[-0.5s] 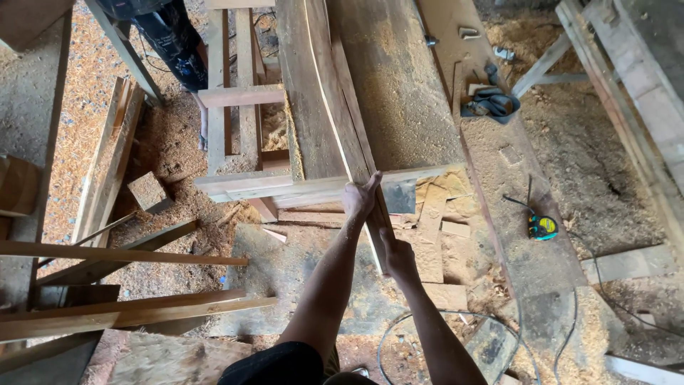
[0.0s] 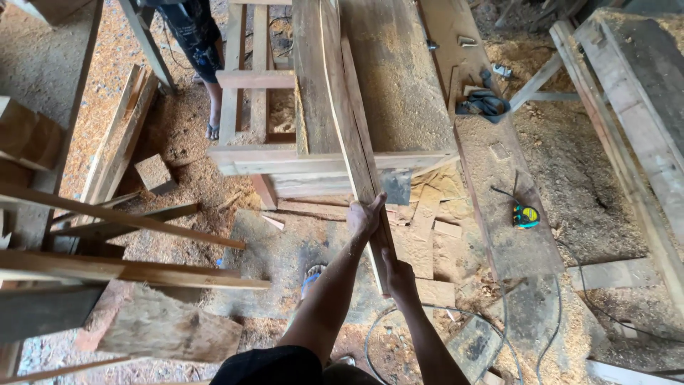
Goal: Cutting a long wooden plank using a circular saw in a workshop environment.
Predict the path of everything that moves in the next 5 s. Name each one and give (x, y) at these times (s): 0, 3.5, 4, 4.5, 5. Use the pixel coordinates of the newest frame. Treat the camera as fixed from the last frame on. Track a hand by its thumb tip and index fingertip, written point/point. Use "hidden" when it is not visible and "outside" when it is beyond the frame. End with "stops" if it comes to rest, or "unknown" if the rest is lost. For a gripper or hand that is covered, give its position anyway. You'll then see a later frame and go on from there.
long cracked wooden plank: (348, 120) (388, 249) (353, 212) (338, 206) (339, 197)
left hand: (386, 194)/(365, 211) (402, 282)/(374, 270) (352, 245)/(348, 253) (342, 261)/(331, 259) (339, 263)/(334, 269)

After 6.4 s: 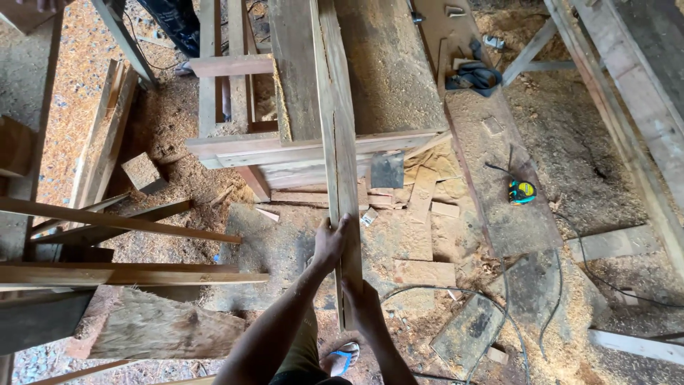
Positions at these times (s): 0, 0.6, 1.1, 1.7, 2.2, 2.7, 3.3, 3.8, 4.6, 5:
long cracked wooden plank: (338, 134) (335, 121) (335, 112) (332, 104) (335, 101) (336, 96) (338, 93) (338, 91) (331, 79) (333, 77)
left hand: (347, 214)/(343, 223) (346, 197)/(339, 205) (344, 185)/(340, 193) (339, 175)/(338, 183) (341, 165)/(340, 175) (345, 159)/(339, 173) (345, 153)/(342, 165) (346, 155)/(343, 173) stops
right hand: (343, 279)/(344, 289) (343, 260)/(341, 268) (340, 246)/(339, 258) (336, 234)/(336, 248) (337, 222)/(336, 236) (339, 214)/(339, 228) (340, 209)/(338, 224) (342, 205)/(341, 221) (335, 197)/(334, 211) (335, 193)/(334, 207)

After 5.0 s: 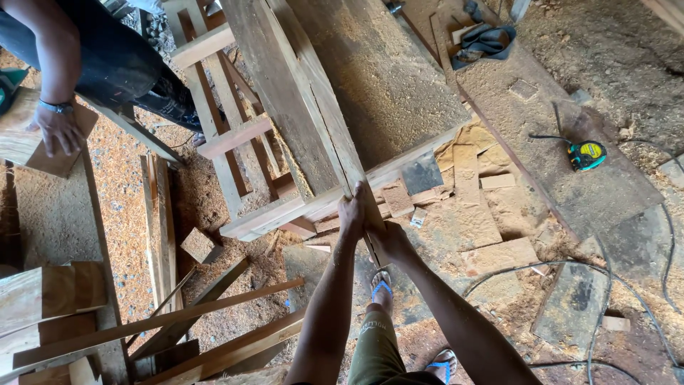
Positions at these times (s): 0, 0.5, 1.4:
left hand: (359, 182)/(365, 201) (357, 178)/(363, 195) (356, 177)/(354, 193)

